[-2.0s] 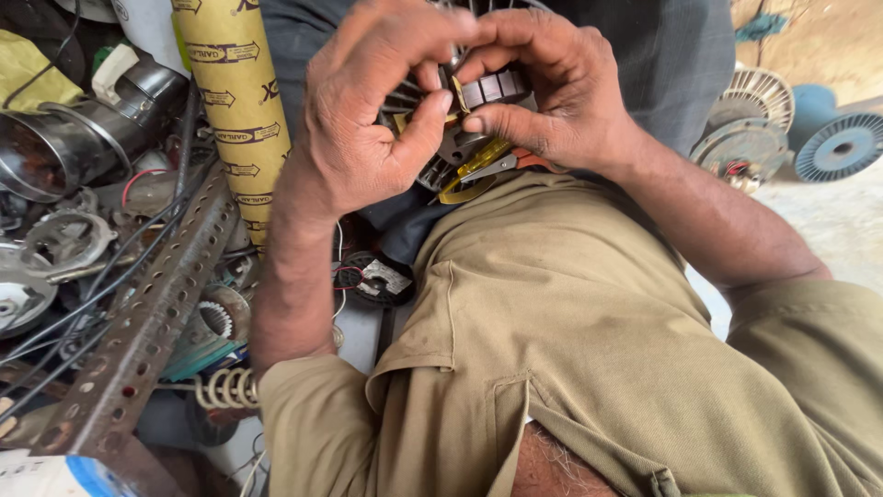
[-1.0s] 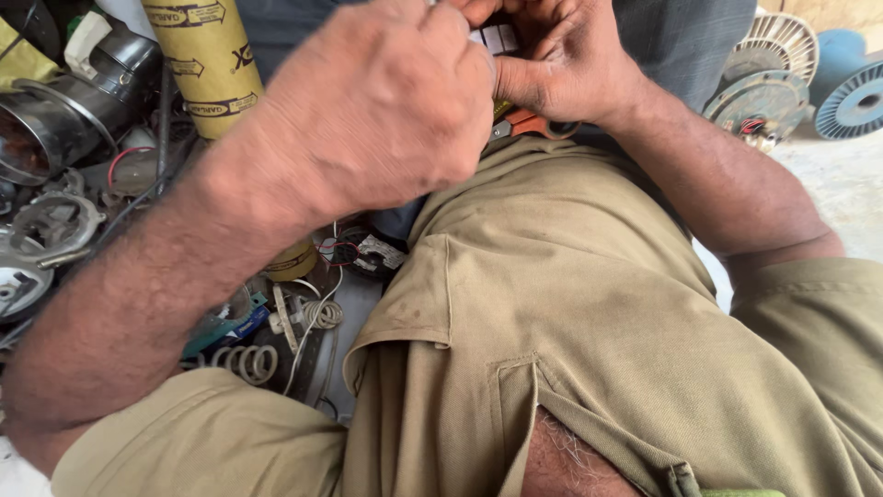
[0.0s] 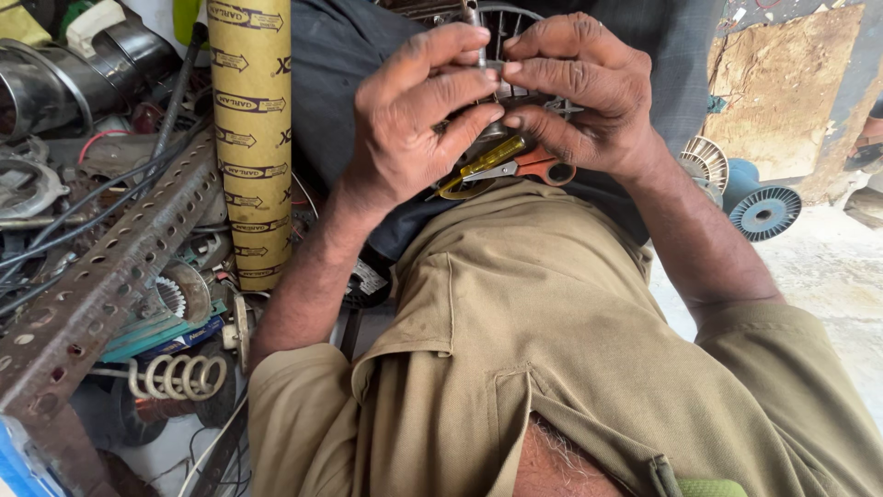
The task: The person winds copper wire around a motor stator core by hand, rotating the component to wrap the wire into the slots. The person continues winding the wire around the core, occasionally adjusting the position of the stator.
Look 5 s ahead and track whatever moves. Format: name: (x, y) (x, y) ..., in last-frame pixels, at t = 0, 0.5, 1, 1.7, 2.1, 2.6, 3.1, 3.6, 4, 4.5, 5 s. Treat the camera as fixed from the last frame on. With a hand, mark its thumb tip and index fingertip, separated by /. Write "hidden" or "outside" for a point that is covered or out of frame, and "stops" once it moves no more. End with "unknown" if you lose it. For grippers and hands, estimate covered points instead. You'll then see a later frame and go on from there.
motor stator core with shaft: (497, 94) (506, 85) (487, 85) (501, 83) (501, 87) (494, 91) (497, 92) (498, 96) (505, 99) (508, 91) (475, 84)
yellow insulation paper piece: (468, 89) (469, 89) (470, 88) (488, 80) (490, 90) (510, 86) (510, 84) (502, 89) (507, 84) (502, 87) (464, 82)
left hand: (505, 113)/(496, 80) (501, 104)/(495, 75) (501, 106)/(482, 59) (504, 109)/(493, 82) (503, 107)/(491, 74) (512, 110)/(509, 82) (512, 113)/(509, 87) (498, 113)/(488, 89) (503, 100)/(494, 89) (489, 109)/(486, 91) (447, 133)/(445, 130)
right hand: (503, 131)/(510, 76) (500, 122)/(500, 71) (513, 115)/(511, 80) (503, 116)/(506, 63) (505, 113)/(505, 68) (515, 99)/(511, 64) (518, 92)/(520, 63) (521, 94)/(523, 68) (515, 121)/(517, 91) (530, 110)/(537, 56) (521, 101)/(532, 71)

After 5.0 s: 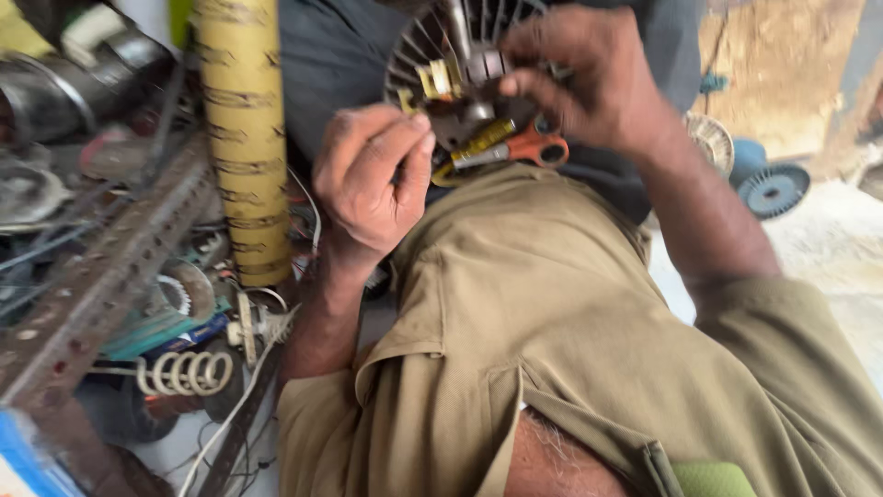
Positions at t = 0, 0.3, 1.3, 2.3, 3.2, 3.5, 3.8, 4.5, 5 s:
motor stator core with shaft: (466, 75) (482, 72) (482, 72) (497, 69) (514, 101) (522, 119) (558, 91) (488, 77) (493, 81)
yellow insulation paper piece: hidden hidden (512, 88) (534, 52) hidden hidden hidden (516, 68) (515, 64)
left hand: (439, 125)/(436, 121) (464, 188)/(462, 170) (504, 116)/(486, 99) (503, 85)/(470, 27) (543, 72)/(517, 65) (529, 86)/(533, 95) (517, 126)/(513, 113) (513, 97)/(497, 19) (528, 97)/(513, 85)
right hand: (514, 92)/(525, 61) (554, 72)/(577, 44) (525, 115)/(527, 101) (521, 95)/(570, 16) (526, 102)/(536, 18) (528, 120)/(523, 40) (531, 125)/(522, 49) (522, 93)/(527, 60) (520, 90)/(528, 72)

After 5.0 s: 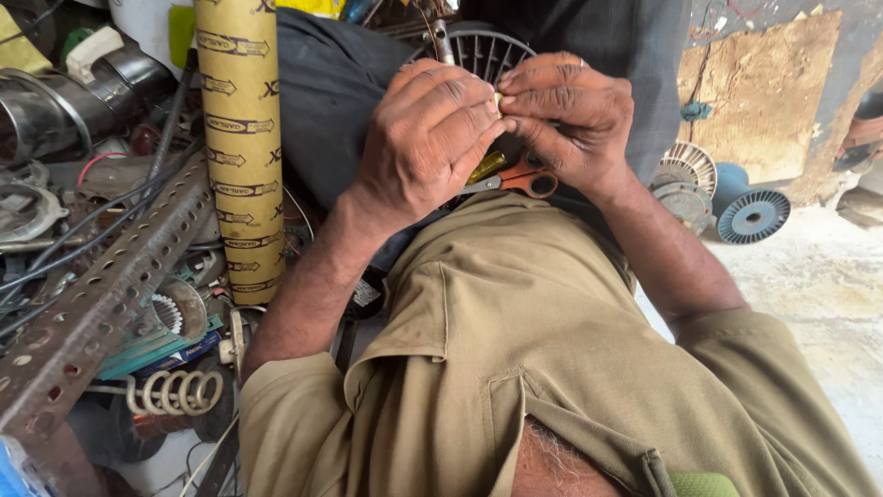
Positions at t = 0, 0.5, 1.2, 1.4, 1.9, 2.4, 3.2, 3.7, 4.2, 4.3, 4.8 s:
motor stator core with shaft: (476, 113) (473, 115) (485, 127) (471, 132) (477, 135) (472, 146) (452, 158) (438, 164) (438, 164) (438, 173) (474, 144)
thin copper wire: hidden hidden hidden hidden (467, 153) (473, 157) (475, 28) hidden hidden hidden hidden
yellow insulation paper piece: hidden (454, 116) (419, 156) (406, 171) stops
yellow insulation paper piece: (497, 101) (485, 116) (488, 140) (478, 154) stops
left hand: (509, 129)/(495, 118) (469, 139)/(458, 125) (480, 140)/(474, 124) (425, 172)/(411, 156) (465, 158)/(446, 156) (474, 85)/(452, 78) (480, 76)/(458, 71) (460, 130)/(448, 130) (451, 154)/(445, 145) (451, 112)/(443, 113) (465, 127)/(450, 120)
right hand: (502, 122)/(509, 105) (501, 121)/(503, 95) (519, 121)/(518, 92) (533, 44)/(500, 32) (470, 115)/(445, 116) (519, 61)/(508, 56) (509, 38)/(510, 27) (524, 41)/(518, 40) (536, 42)/(528, 41) (522, 43)/(513, 41) (510, 18)/(507, 12)

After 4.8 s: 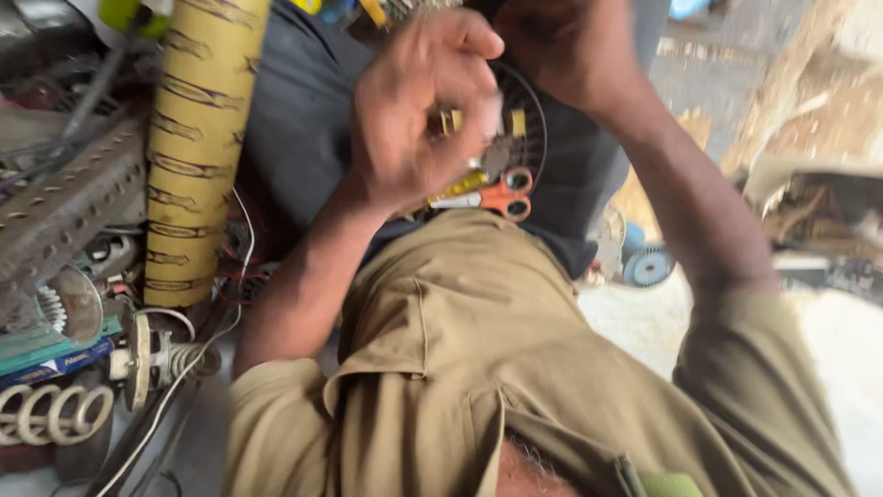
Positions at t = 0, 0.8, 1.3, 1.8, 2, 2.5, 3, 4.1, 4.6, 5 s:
motor stator core with shaft: (488, 130) (452, 138) (446, 134) (444, 140) (494, 127) (494, 127) (468, 139) (466, 145) (454, 127) (487, 123)
thin copper wire: hidden (466, 159) (466, 34) (476, 145) (528, 135) (465, 25) (477, 160) (472, 50) (500, 27) (483, 137)
left hand: (484, 112)/(469, 104) (489, 93)/(483, 82) (503, 66)/(500, 56) (501, 66)/(487, 55) (476, 142)/(482, 126) (497, 115)/(491, 101) (506, 87)/(499, 60) (503, 98)/(498, 86) (511, 66)/(499, 57) (474, 143)/(459, 85)
right hand: (520, 33)/(519, 27) (517, 188)/(516, 182) (513, 150)/(516, 142) (524, 135)/(519, 115) (552, 110)/(554, 101) (543, 171)/(551, 169) (519, 185)/(534, 182) (516, 176)/(514, 169) (509, 136)/(520, 129) (518, 40)/(529, 16)

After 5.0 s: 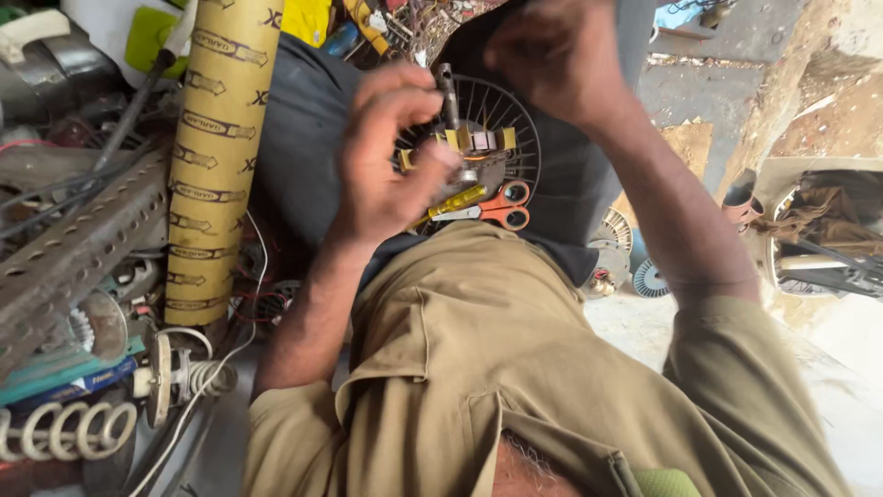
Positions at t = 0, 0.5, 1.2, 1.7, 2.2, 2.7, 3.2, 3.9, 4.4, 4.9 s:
motor stator core with shaft: (466, 145) (465, 146) (493, 137) (481, 144) (484, 126) (489, 137) (466, 159) (457, 168) (458, 163) (458, 153)
thin copper wire: (473, 156) hidden hidden hidden hidden hidden (479, 170) (472, 180) (479, 70) (481, 161)
yellow insulation paper piece: (454, 139) hidden hidden hidden hidden (477, 134) (473, 143) (468, 156) stops
left hand: (456, 164)/(437, 112) (454, 170)/(424, 107) (490, 143)/(490, 132) (459, 155)/(452, 133) (455, 143)/(452, 133) (479, 152)/(472, 141) (493, 125)/(484, 117) (473, 114)/(482, 110) (499, 109)/(491, 99) (496, 118)/(484, 104)
right hand: (497, 64)/(505, 40) (503, 159)/(512, 138) (491, 161)/(496, 141) (495, 155)/(501, 132) (489, 151)/(496, 130) (508, 144)/(477, 118) (509, 133)/(521, 129) (510, 207)/(506, 200) (527, 174)/(530, 169) (509, 142)/(511, 137)

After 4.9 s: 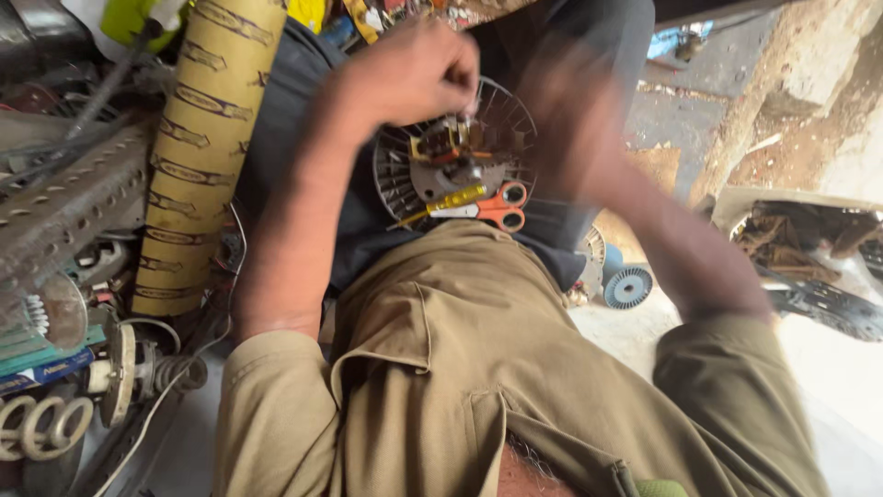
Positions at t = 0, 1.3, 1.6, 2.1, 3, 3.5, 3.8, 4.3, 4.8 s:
motor stator core with shaft: (458, 144) (485, 140) (459, 140) (468, 148) (505, 156) (478, 156) (497, 148) (470, 157) (451, 156)
thin copper wire: (477, 155) hidden (476, 153) (481, 154) (576, 130) (498, 57) (527, 175) (472, 73) (483, 66)
left hand: (500, 112)/(488, 96) (477, 140)/(468, 140) (491, 97)/(471, 80) (512, 91)/(477, 74) (505, 180)/(503, 176) (498, 97)/(473, 89) (478, 156)/(481, 140) (491, 115)/(494, 110) (491, 103)/(481, 93)
right hand: (507, 139)/(511, 134) (524, 157)/(529, 151) (510, 105)/(515, 74) (520, 25)/(533, 28) (618, 107)/(644, 100) (522, 79)/(528, 79) (534, 184)/(543, 179) (508, 179)/(511, 174) (501, 184)/(514, 177)

